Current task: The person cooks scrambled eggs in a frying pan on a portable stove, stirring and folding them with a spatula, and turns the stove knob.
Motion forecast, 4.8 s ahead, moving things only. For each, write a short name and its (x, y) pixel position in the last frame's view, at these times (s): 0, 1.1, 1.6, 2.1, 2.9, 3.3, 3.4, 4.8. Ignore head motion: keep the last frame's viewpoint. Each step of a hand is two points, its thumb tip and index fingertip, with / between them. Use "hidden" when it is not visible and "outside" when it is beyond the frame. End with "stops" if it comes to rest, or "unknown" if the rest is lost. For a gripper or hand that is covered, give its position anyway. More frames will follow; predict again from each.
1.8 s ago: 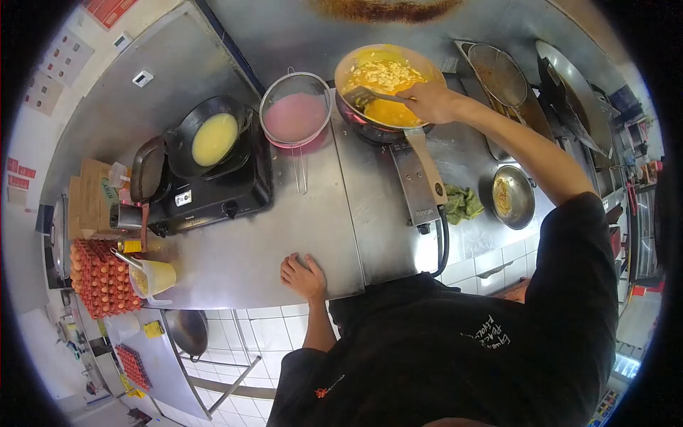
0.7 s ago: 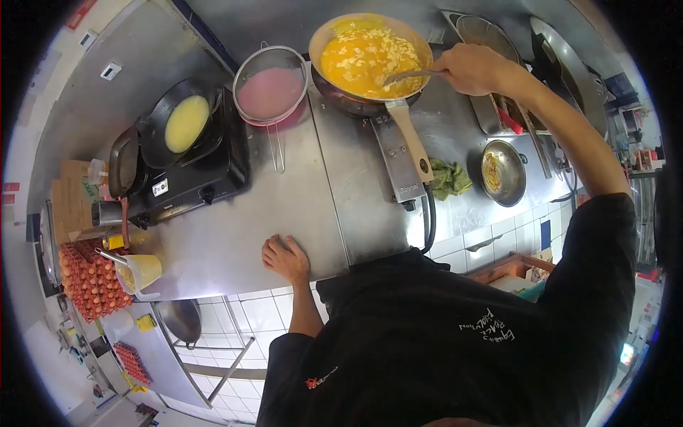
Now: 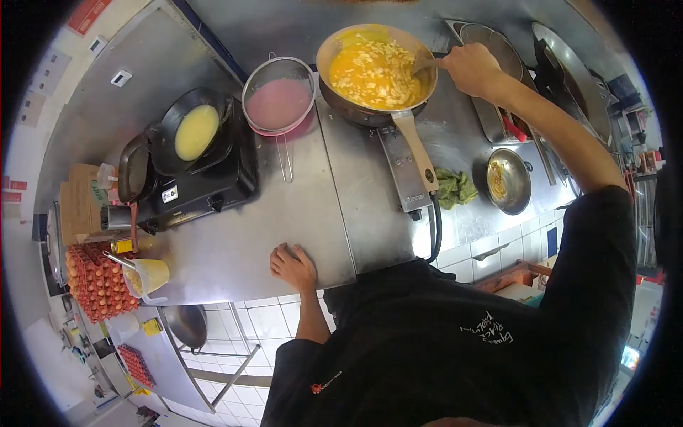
grey slotted spatula: (427, 64) (374, 72) (418, 93) (372, 81) (413, 81) (423, 93) (422, 93) (408, 91)
right hand: (461, 73)/(455, 69) (410, 75)/(382, 71) (454, 94)/(440, 87) (403, 86)/(392, 82) (444, 83)/(434, 83) (458, 94)/(445, 90) (456, 97)/(444, 92) (432, 90)/(422, 90)

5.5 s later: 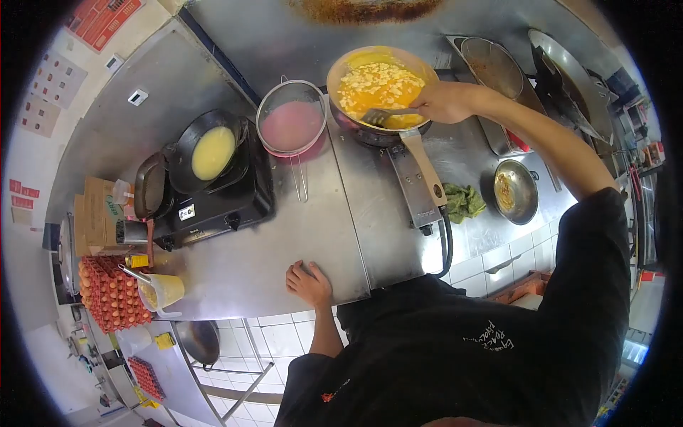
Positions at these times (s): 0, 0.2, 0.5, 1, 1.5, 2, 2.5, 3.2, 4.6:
grey slotted spatula: (395, 112) (375, 99) (375, 81) (408, 93) (419, 99) (428, 83) (394, 80) (420, 102) (411, 99)
right hand: (422, 112)/(417, 113) (398, 102)/(396, 104) (402, 93)/(402, 92) (433, 91)/(433, 92) (451, 92)/(438, 92) (458, 91)/(453, 86) (419, 84)/(411, 81) (456, 99)/(448, 96) (434, 95)/(431, 97)

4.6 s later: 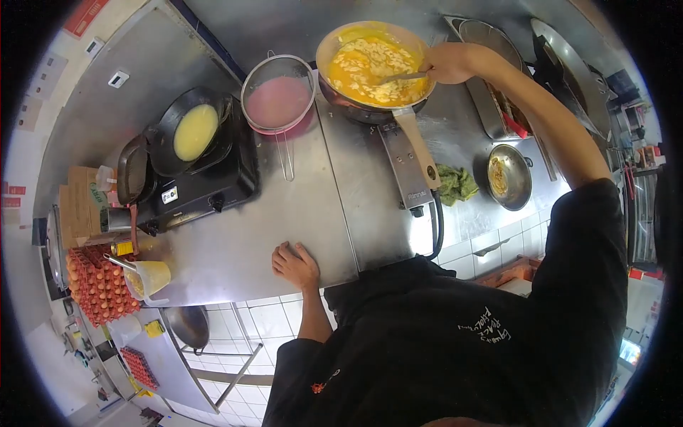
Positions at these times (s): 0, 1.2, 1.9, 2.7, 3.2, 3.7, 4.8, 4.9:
grey slotted spatula: (407, 76) (413, 54) (402, 82) (379, 83) (368, 53) (405, 72) (427, 61) (423, 58)
right hand: (432, 73)/(428, 75) (441, 64)/(440, 59) (429, 83)/(417, 82) (407, 85)/(406, 92) (392, 68)/(393, 68) (433, 73)/(433, 74) (456, 71)/(451, 65) (451, 69)/(446, 61)

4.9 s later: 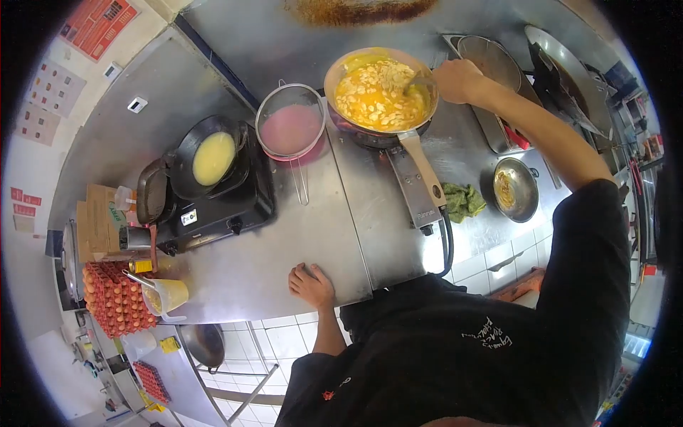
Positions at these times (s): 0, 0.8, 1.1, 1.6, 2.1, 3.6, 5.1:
grey slotted spatula: (423, 81) (404, 107) (416, 101) (378, 105) (377, 79) (415, 71) (412, 101)
right hand: (449, 90)/(444, 83) (425, 103)/(426, 105) (448, 98)/(448, 96) (404, 103)/(410, 114) (395, 89)/(401, 89) (440, 71)/(439, 69) (440, 104)/(432, 102)

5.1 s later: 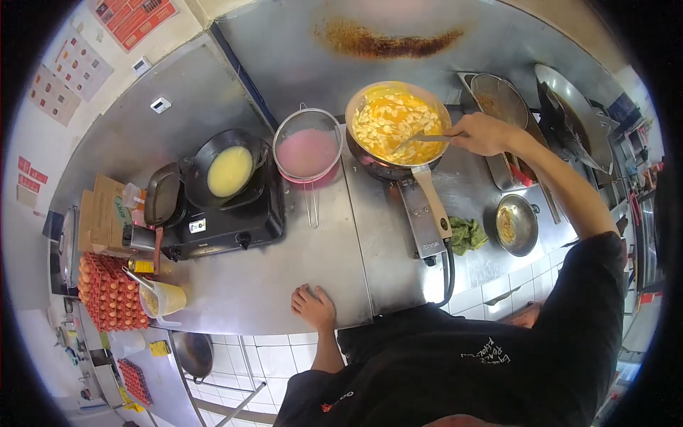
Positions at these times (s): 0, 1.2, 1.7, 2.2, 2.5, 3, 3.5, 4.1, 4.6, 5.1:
grey slotted spatula: (429, 138) (416, 123) (432, 133) (439, 128) (420, 114) (409, 140) (426, 151) (385, 115) (423, 134) (441, 147)
right hand: (455, 142)/(447, 140) (442, 120)/(443, 121) (462, 129)/(460, 130) (462, 132)/(456, 132) (443, 120)/(442, 117) (430, 138)/(424, 138) (455, 149)/(448, 149) (399, 122)/(393, 119) (445, 133)/(439, 132) (462, 146)/(453, 144)

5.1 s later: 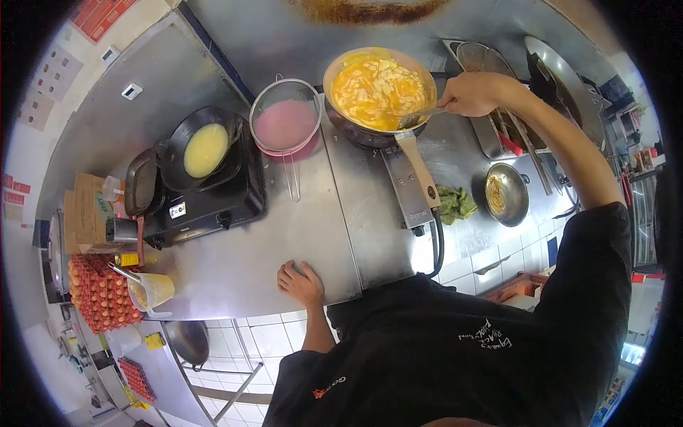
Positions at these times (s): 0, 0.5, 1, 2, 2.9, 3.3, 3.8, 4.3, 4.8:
grey slotted spatula: (426, 112) (408, 82) (393, 103) (368, 96) (415, 91) (434, 105) (409, 66) (377, 71) (397, 90)
left hand: (304, 264)/(291, 262) (303, 264)/(291, 263) (304, 263)/(291, 262) (303, 264)/(290, 263) (313, 257)/(299, 253) (548, 371)/(578, 399) unknown
right hand: (449, 111)/(439, 109) (429, 85)/(430, 86) (415, 101)/(407, 103) (387, 100)/(381, 103) (448, 92)/(440, 89) (457, 103)/(448, 102) (431, 61)/(417, 58) (402, 68)/(377, 68) (427, 93)/(408, 82)

